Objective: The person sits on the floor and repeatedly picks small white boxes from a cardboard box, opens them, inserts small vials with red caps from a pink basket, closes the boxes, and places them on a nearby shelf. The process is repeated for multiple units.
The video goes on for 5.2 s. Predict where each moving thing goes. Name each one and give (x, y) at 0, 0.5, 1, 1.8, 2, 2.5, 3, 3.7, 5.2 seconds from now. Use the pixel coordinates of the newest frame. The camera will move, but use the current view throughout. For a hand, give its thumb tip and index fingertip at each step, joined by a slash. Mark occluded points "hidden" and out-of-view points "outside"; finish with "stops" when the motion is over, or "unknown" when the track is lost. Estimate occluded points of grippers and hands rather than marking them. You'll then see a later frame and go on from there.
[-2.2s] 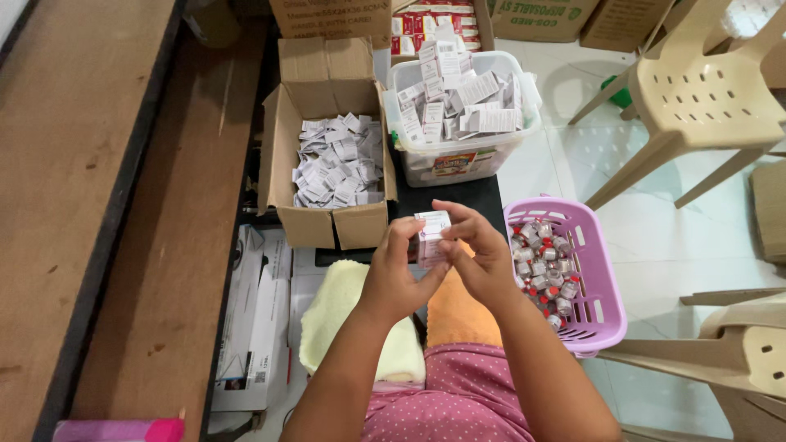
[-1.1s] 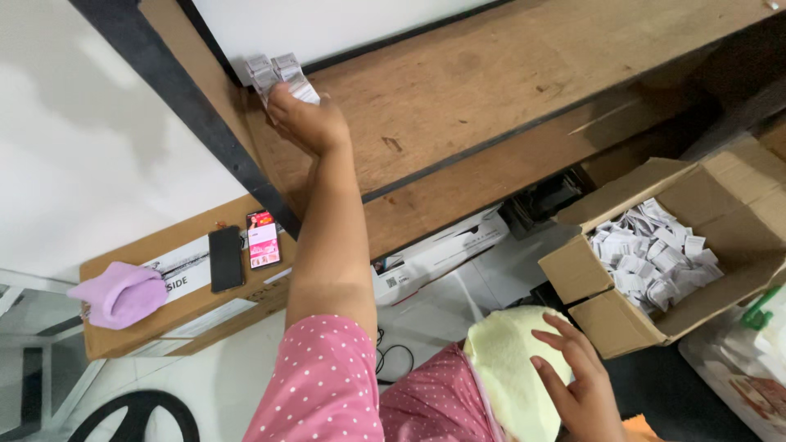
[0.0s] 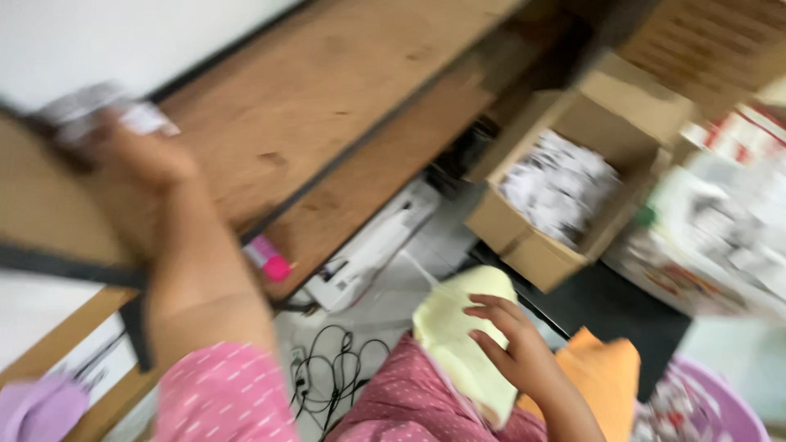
small white medicine box: outside outside outside (772, 287) (747, 281) outside (646, 334) (669, 364) (669, 388)
folded paper leaflet: hidden hidden hidden (563, 214) (565, 208) (617, 229) (641, 265) (691, 341) hidden
left hand: (177, 115)/(155, 116) (458, 135)/(453, 131) (529, 236)/(527, 224) (563, 218)/(558, 206) (568, 221)/(572, 185) (624, 228)/(638, 221) (652, 362)/(654, 321) (643, 364)/(675, 343) (655, 374)/(670, 386)
right hand: (473, 336)/(469, 315) (562, 334)/(565, 314) (638, 396)/(643, 383) (764, 308)/(780, 291) (766, 307)/outside (774, 339)/outside (641, 364)/(677, 340) (687, 390)/(686, 367) (624, 399)/(674, 362)

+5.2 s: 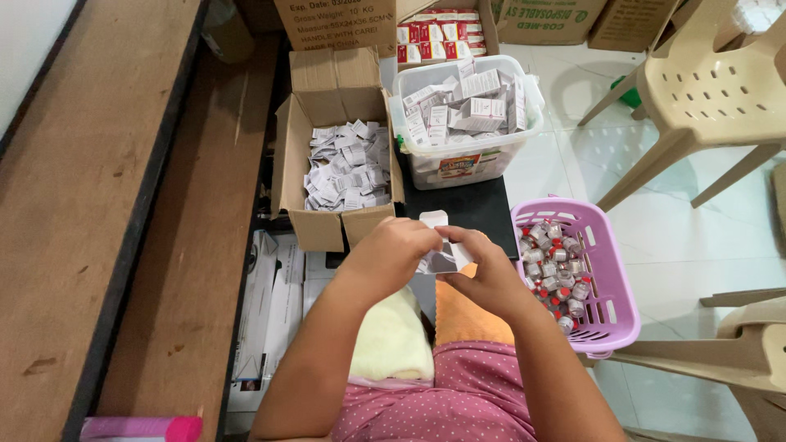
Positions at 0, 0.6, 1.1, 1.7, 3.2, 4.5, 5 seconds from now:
small white medicine box: (443, 249) (438, 259) (454, 242) (475, 210) (456, 220) stops
left hand: (425, 250)/(436, 250) (423, 239)/(430, 220) (432, 250)/(420, 224) (416, 249)/(406, 236) (425, 295)/(419, 280) (457, 255)/(453, 243) (375, 218)/(371, 214)
right hand: (438, 278)/(438, 229) (427, 280)/(429, 236) (446, 267)/(456, 226) (467, 232)/(485, 192) (558, 294)/(565, 279) (509, 306)/(509, 302) (541, 284)/(549, 288)

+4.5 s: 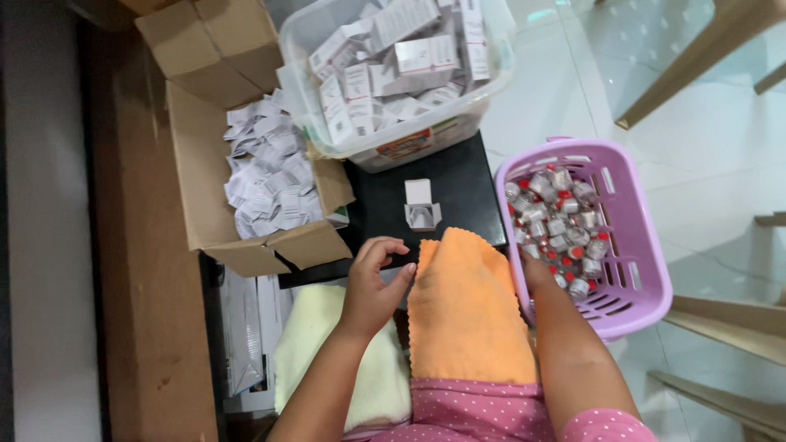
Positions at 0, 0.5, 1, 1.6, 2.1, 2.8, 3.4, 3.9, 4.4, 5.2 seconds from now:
small white medicine box: (421, 210) (421, 210) (421, 210) (421, 210) (421, 210) (421, 210) (421, 210) (421, 210) (416, 204) (329, 346)
glass vial with red cap: hidden (558, 246) (479, 239) (360, 349) (340, 370) (391, 310) (426, 263) (415, 199) (420, 200) (357, 362)
folded paper leaflet: hidden hidden hidden (324, 340) (318, 381) (371, 323) (411, 272) (240, 210) hidden hidden
left hand: (410, 266)/(402, 250) (302, 226)/(297, 221) (266, 187)/(263, 177) (322, 350)/(310, 351) (363, 419)/(303, 376) (386, 343)/(355, 341) (424, 295)/(409, 245) (233, 215)/(219, 198) (426, 239)/(381, 185) (363, 342)/(314, 322)
right hand: (510, 258)/(511, 250) (543, 238)/(554, 240) (492, 237)/(493, 223) (364, 351)/(363, 328) (350, 352)/(354, 335) (388, 326)/(395, 283) (414, 285)/(430, 256) (408, 206)/(423, 183) (411, 207)/(428, 188) (346, 383)/(360, 350)

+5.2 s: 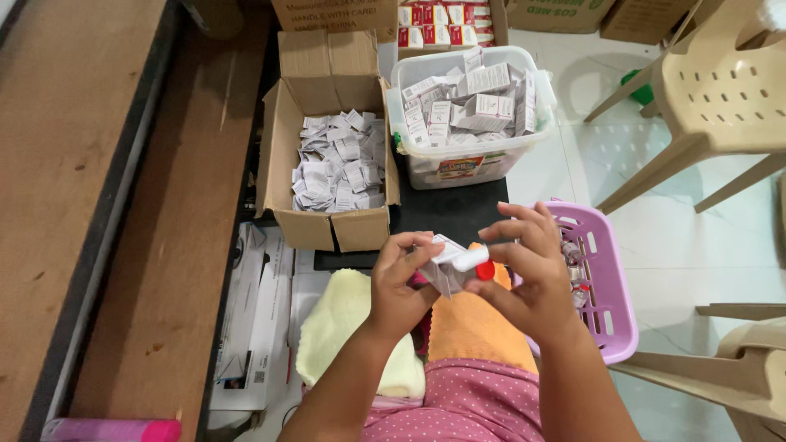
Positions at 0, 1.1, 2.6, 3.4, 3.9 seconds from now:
small white medicine box: (448, 265) (469, 278) (331, 281) outside outside
left hand: (456, 281)/(441, 247) (467, 316)/(461, 277) (360, 289)/(328, 266) outside outside
right hand: (465, 284)/(484, 259) (489, 285)/(502, 235) (389, 327)/(390, 282) (348, 358)/(330, 336) (351, 348)/(338, 329)

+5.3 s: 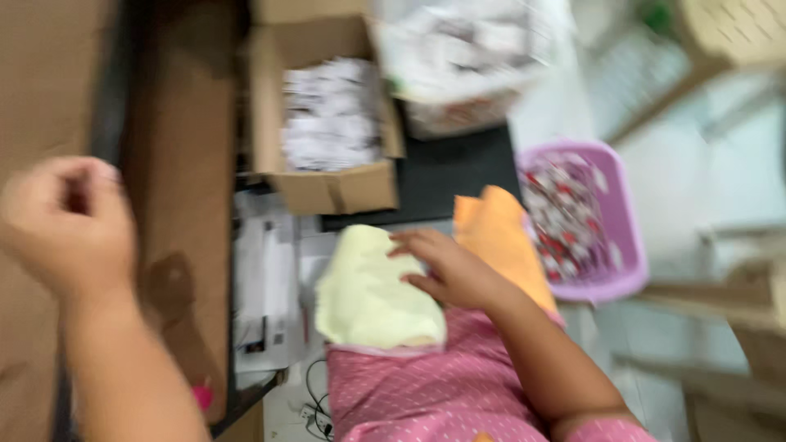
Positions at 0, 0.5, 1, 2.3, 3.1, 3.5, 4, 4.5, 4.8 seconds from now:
small white medicine box: hidden (528, 40) (528, 40) (528, 40) (557, 23) (477, 164) (460, 230) (479, 235) (467, 238)
left hand: (108, 188)/(108, 188) (525, 244)/(527, 241) (530, 227)/(528, 226) (460, 214)/(458, 212) (439, 222)/(437, 220) (456, 212)/(414, 171) (482, 249)/(442, 193) (479, 251)/(455, 202) (462, 245)/(456, 197)
right hand: (402, 281)/(392, 256) (551, 241)/(554, 239) (510, 245)/(526, 246) (471, 172)/(485, 138) (563, 39)/(584, 8) (492, 180)/(508, 151) (466, 255)/(481, 231) (490, 257)/(501, 244) (483, 250)/(481, 225)

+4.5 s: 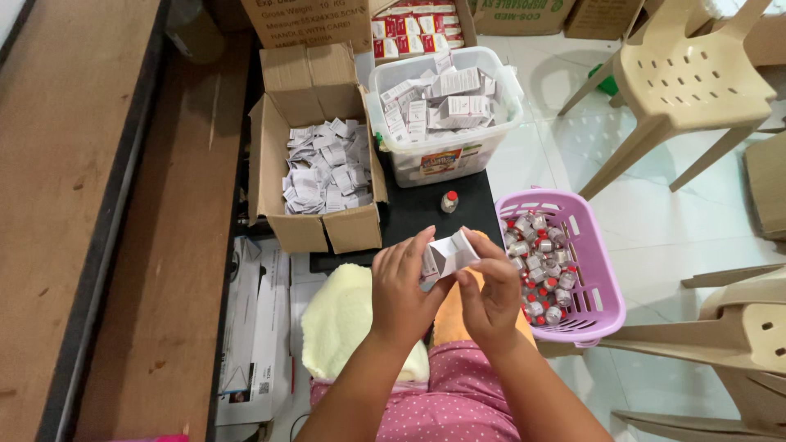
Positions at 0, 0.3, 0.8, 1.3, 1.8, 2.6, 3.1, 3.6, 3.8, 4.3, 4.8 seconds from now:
small white medicine box: (448, 255) (438, 258) (433, 257) (396, 248) (415, 241) (421, 237) (421, 213) (422, 182) stops
glass vial with red cap: (450, 201) (450, 201) (450, 201) (450, 201) (446, 207) (426, 210) (415, 196) (454, 198) (428, 210) (438, 210) (438, 232)
folded paper leaflet: hidden hidden hidden hidden hidden hidden hidden (296, 183) (326, 188) (427, 221) (429, 240)
left hand: (452, 274)/(428, 229) (438, 269)/(428, 225) (437, 268)/(424, 225) (401, 232)/(385, 216) (393, 232)/(407, 234) (415, 232)/(421, 231) (328, 202)/(325, 196) (305, 196)/(307, 195) (328, 189)/(331, 180) (434, 251)/(422, 223) (434, 259)/(425, 238)
right hand: (459, 276)/(468, 263) (454, 270)/(450, 248) (449, 267)/(454, 255) (456, 229)/(458, 211) (442, 222)/(445, 187) (421, 210)/(427, 203) (409, 198)/(417, 190) (450, 197)/(457, 192) (431, 205)/(428, 198) (442, 210)/(432, 201) (432, 241)/(434, 221)

